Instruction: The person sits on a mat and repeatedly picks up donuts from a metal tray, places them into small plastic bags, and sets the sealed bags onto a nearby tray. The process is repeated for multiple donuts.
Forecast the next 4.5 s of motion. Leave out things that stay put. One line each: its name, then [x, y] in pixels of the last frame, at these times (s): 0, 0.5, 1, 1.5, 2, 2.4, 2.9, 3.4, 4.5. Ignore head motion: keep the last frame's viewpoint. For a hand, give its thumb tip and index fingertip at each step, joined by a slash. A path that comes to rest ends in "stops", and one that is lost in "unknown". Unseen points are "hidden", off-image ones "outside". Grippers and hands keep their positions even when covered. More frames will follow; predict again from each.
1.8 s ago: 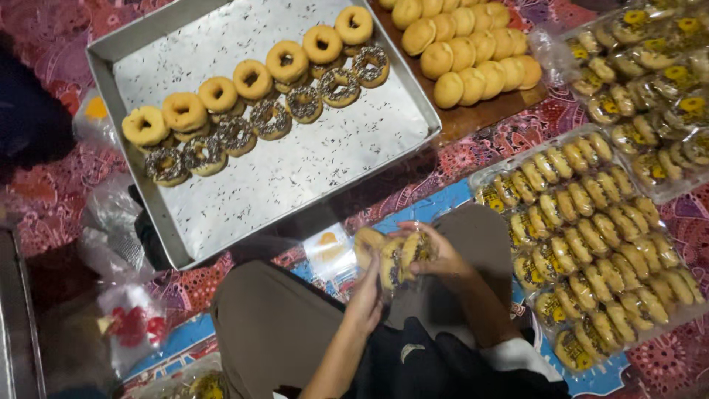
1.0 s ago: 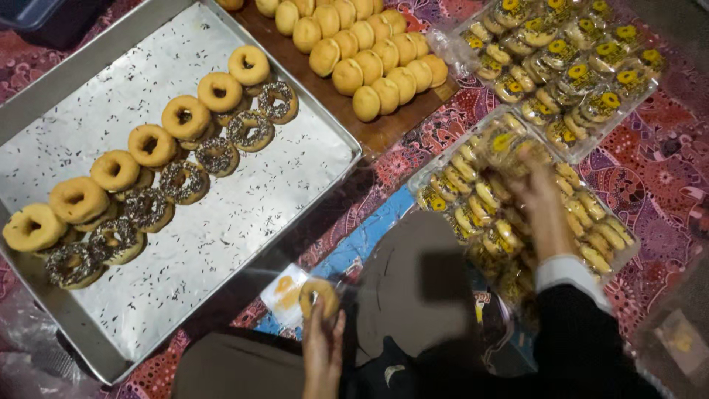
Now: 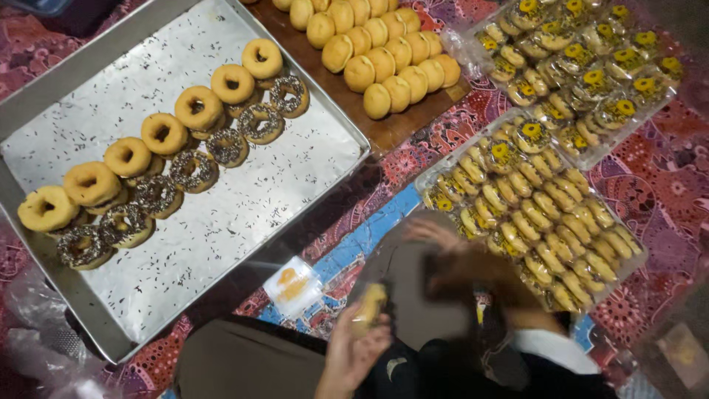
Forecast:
bagged donut with yellow label: [370, 307] [477, 191] [481, 191] [484, 192] stops
chocolate sprinkle donut: [260, 123] [260, 123] [260, 123] [260, 123] [260, 123] [271, 188] [278, 297] [313, 339] [227, 380]
clear bag with yellow logo: hidden hidden hidden hidden [229, 336] [225, 294] [266, 295] [309, 326] [229, 383]
left hand: [352, 305]/[377, 301] [317, 324]/[336, 311] [290, 314]/[266, 300] [288, 307]/[270, 294] [185, 343]/[212, 317] [178, 316]/[210, 279] [244, 310]/[257, 288] [278, 337]/[273, 322] outside
right hand: [446, 265]/[430, 223] [490, 193]/[494, 199] [312, 274]/[306, 267] [278, 294]/[289, 287] [266, 190]/[248, 144] [260, 229]/[249, 139] [281, 337]/[276, 260] [293, 312]/[284, 306] [252, 393]/[249, 386]

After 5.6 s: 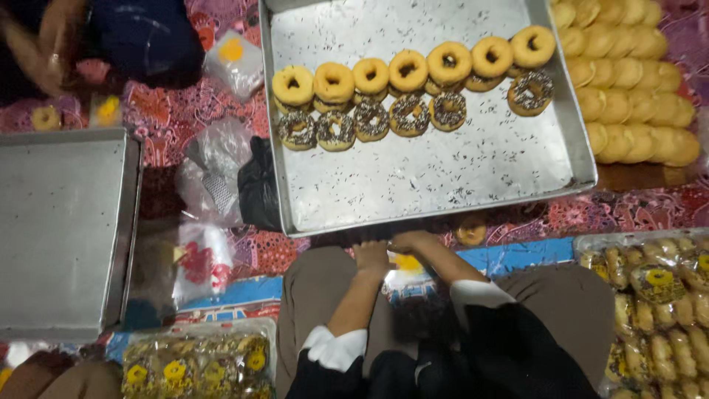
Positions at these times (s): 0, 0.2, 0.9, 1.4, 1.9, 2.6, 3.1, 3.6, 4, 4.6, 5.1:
chocolate sprinkle donut: [448, 111] [448, 111] [461, 153] [469, 284] [465, 259] [474, 355] [445, 350] [354, 330] [478, 232] [488, 238] [488, 238]
clear bag with yellow logo: hidden [394, 259] [371, 235] [408, 263] [465, 277] [449, 324] [439, 355] [354, 333] [478, 232] [487, 235] [487, 235]
left hand: [398, 271]/[385, 249] [391, 254]/[369, 238] [346, 224]/[368, 211] [395, 249]/[399, 230] [459, 263]/[454, 245] [454, 341]/[465, 342] [437, 360]/[444, 358] [341, 343]/[338, 340] [407, 266]/[393, 242] [406, 269]/[386, 249] [318, 245]/[346, 229]
right hand: [389, 249]/[394, 236] [398, 269]/[398, 255] [457, 175]/[513, 108] [478, 302]/[547, 249] [479, 301]/[549, 249] [487, 351]/[480, 331] [428, 365]/[423, 347] [374, 325]/[375, 324] [482, 226]/[494, 229] [403, 262]/[407, 262] [409, 151]/[438, 88]

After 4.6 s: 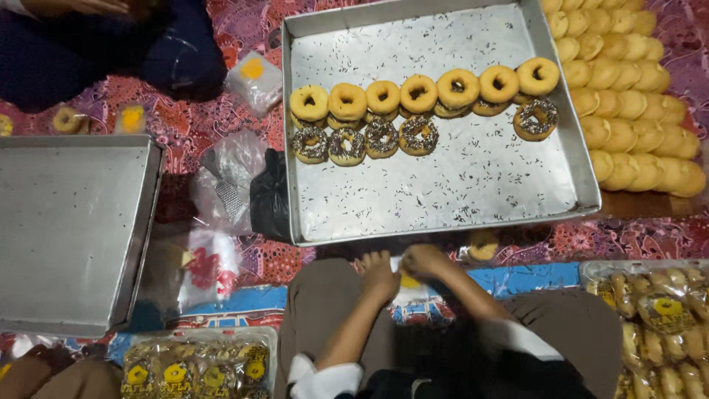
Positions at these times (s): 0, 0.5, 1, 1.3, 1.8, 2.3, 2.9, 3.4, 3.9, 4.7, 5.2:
chocolate sprinkle donut: [482, 244] [482, 244] [482, 244] [482, 244] [482, 244] [482, 244] [482, 244] [482, 244] [468, 278] [688, 354] [679, 364]
chocolate sprinkle donut: [482, 250] [482, 250] [482, 250] [482, 250] [482, 250] [482, 250] [482, 250] [482, 250] [457, 270] [693, 372] outside
chocolate sprinkle donut: [418, 135] [419, 128] [423, 284] [430, 309] [452, 340] outside [404, 346] [466, 267] [476, 260] outside outside
clear bag with yellow logo: hidden hidden hidden hidden hidden hidden hidden hidden [459, 277] [688, 351] [679, 361]
clear bag with yellow logo: [482, 248] [482, 248] [482, 248] [482, 248] [482, 248] [482, 248] [482, 248] [482, 248] [454, 270] [630, 313] outside
clear bag with yellow logo: hidden [340, 256] [379, 246] [411, 269] [443, 302] [446, 362] [399, 324] [454, 267] [437, 257] hidden hidden
left hand: [405, 272]/[386, 251] [319, 242]/[347, 227] [357, 245]/[383, 232] [412, 260]/[417, 246] [429, 284]/[418, 263] [446, 351]/[459, 351] [373, 319]/[380, 316] [431, 270]/[431, 261] [439, 268]/[446, 259] [451, 315]/[466, 316] [401, 306]/[414, 303]
right hand: [402, 265]/[406, 265] [415, 155]/[447, 95] [433, 289]/[496, 233] [441, 302]/[495, 247] [467, 294]/[460, 279] [525, 304]/[527, 290] [415, 307]/[407, 303] [462, 269]/[465, 257] [515, 307]/[503, 257] outside/[699, 375] outside

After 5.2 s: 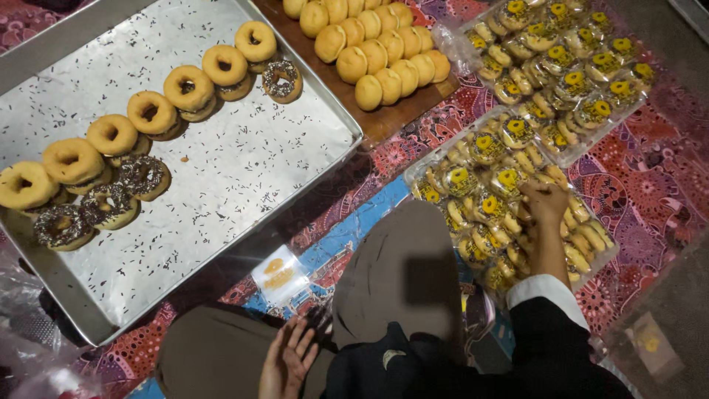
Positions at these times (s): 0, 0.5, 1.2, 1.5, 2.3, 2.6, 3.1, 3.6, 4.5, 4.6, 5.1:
chocolate sprinkle donut: [145, 177] [145, 177] [145, 177] [145, 177] [211, 299] [212, 300] [284, 369] [283, 319] [283, 268] [304, 245] [307, 246]
clear bag with yellow logo: [508, 178] hidden hidden hidden hidden [506, 194] stops
clear bag with yellow logo: hidden hidden [215, 328] outside [85, 362] [115, 372] outside [243, 345] [273, 275] [296, 250] [299, 251]
left hand: [278, 334]/[293, 319] [226, 334]/[227, 324] [258, 305]/[220, 296] [123, 385]/[157, 349] [138, 327]/[160, 295] [216, 294]/[230, 281] [254, 341]/[274, 324] [295, 389]/[303, 377] [262, 358]/[238, 333] [254, 312]/[244, 295] [281, 304]/[263, 287]
right hand: [522, 183]/[531, 190] [457, 180]/[462, 170] [242, 312]/[246, 302] [199, 329]/[197, 313] [232, 320]/[224, 241] [239, 322]/[221, 257] [294, 327]/[273, 317] [329, 364]/[298, 333] [302, 252]/[304, 245] [313, 238]/[323, 227] [266, 298]/[268, 287]

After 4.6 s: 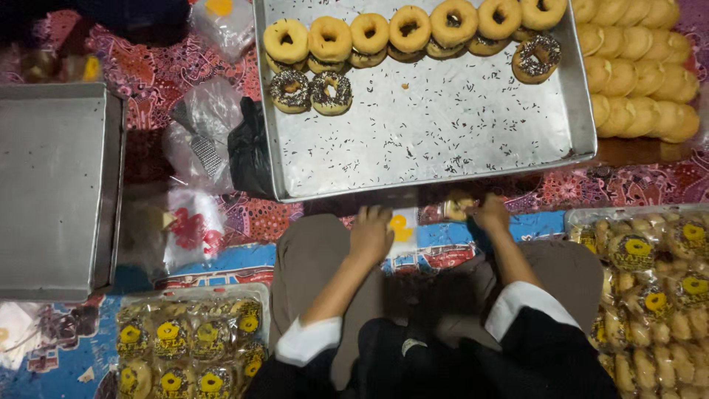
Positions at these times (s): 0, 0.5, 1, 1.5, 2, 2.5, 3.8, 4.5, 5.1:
chocolate sprinkle donut: [459, 207] [476, 201] stops
chocolate sprinkle donut: [330, 93] [330, 93] [330, 93] [393, 201] [442, 235] [464, 252] [347, 257] [471, 193] [481, 203]
clear bag with yellow logo: hidden hidden [283, 238] [324, 200] [425, 225] [469, 254] [348, 260] [471, 193] [481, 202]
left hand: [388, 233]/[387, 214] [399, 241]/[390, 218] [257, 216]/[276, 202] [303, 186]/[324, 169] [420, 216]/[424, 200] [470, 268]/[437, 223] [336, 287]/[333, 285] [398, 231]/[381, 206] [410, 237]/[392, 207]
right hand: [461, 206]/[473, 202] [394, 228]/[398, 221] [335, 182]/[354, 121] [394, 222]/[437, 138] [437, 254]/[506, 196] [483, 257]/[481, 241] [375, 274]/[375, 269] [469, 200]/[486, 194] [402, 214]/[407, 207]

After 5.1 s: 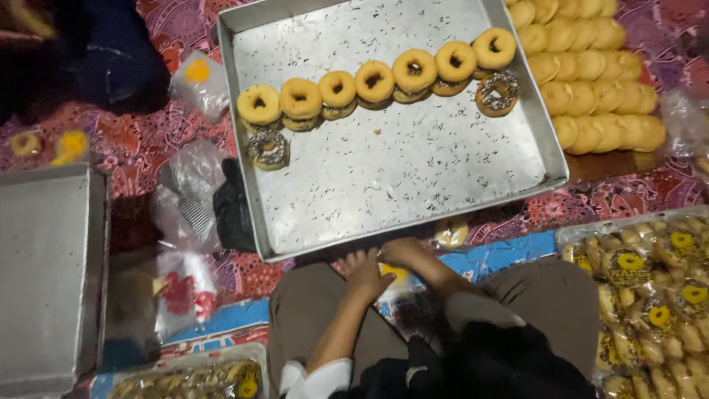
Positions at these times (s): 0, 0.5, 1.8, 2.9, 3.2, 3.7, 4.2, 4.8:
chocolate sprinkle donut: [451, 232] [451, 232] [451, 232] [451, 232] [451, 232] [451, 232] [421, 242] [613, 364]
chocolate sprinkle donut: [451, 236] [451, 236] [451, 236] [451, 236] [451, 236] [451, 236] [415, 243] [589, 345]
chocolate sprinkle donut: [496, 93] [498, 92] [412, 242] [404, 327] [402, 352] [385, 298] [401, 245] [554, 320]
clear bag with yellow logo: hidden hidden hidden hidden hidden hidden [409, 242] [571, 357]
clear bag with yellow logo: [451, 235] [451, 235] [451, 235] [451, 235] [451, 235] [451, 235] [415, 243] [590, 346]
clear bag with yellow logo: hidden [329, 229] [406, 246] [405, 336] [404, 362] [386, 299] [406, 245] [570, 323]
left hand: [393, 276]/[371, 248] [311, 218]/[334, 208] [415, 246]/[425, 237] [450, 378]/[465, 370] [374, 330]/[379, 326] [370, 316]/[364, 302] [408, 247]/[411, 243] [502, 336]/[532, 343]
right hand: [381, 254]/[386, 245] [481, 142]/[505, 77] [445, 271]/[476, 236] [451, 379]/[431, 334] [410, 318]/[395, 310] [407, 290]/[405, 284] [443, 238]/[431, 234] [634, 357]/[585, 310]

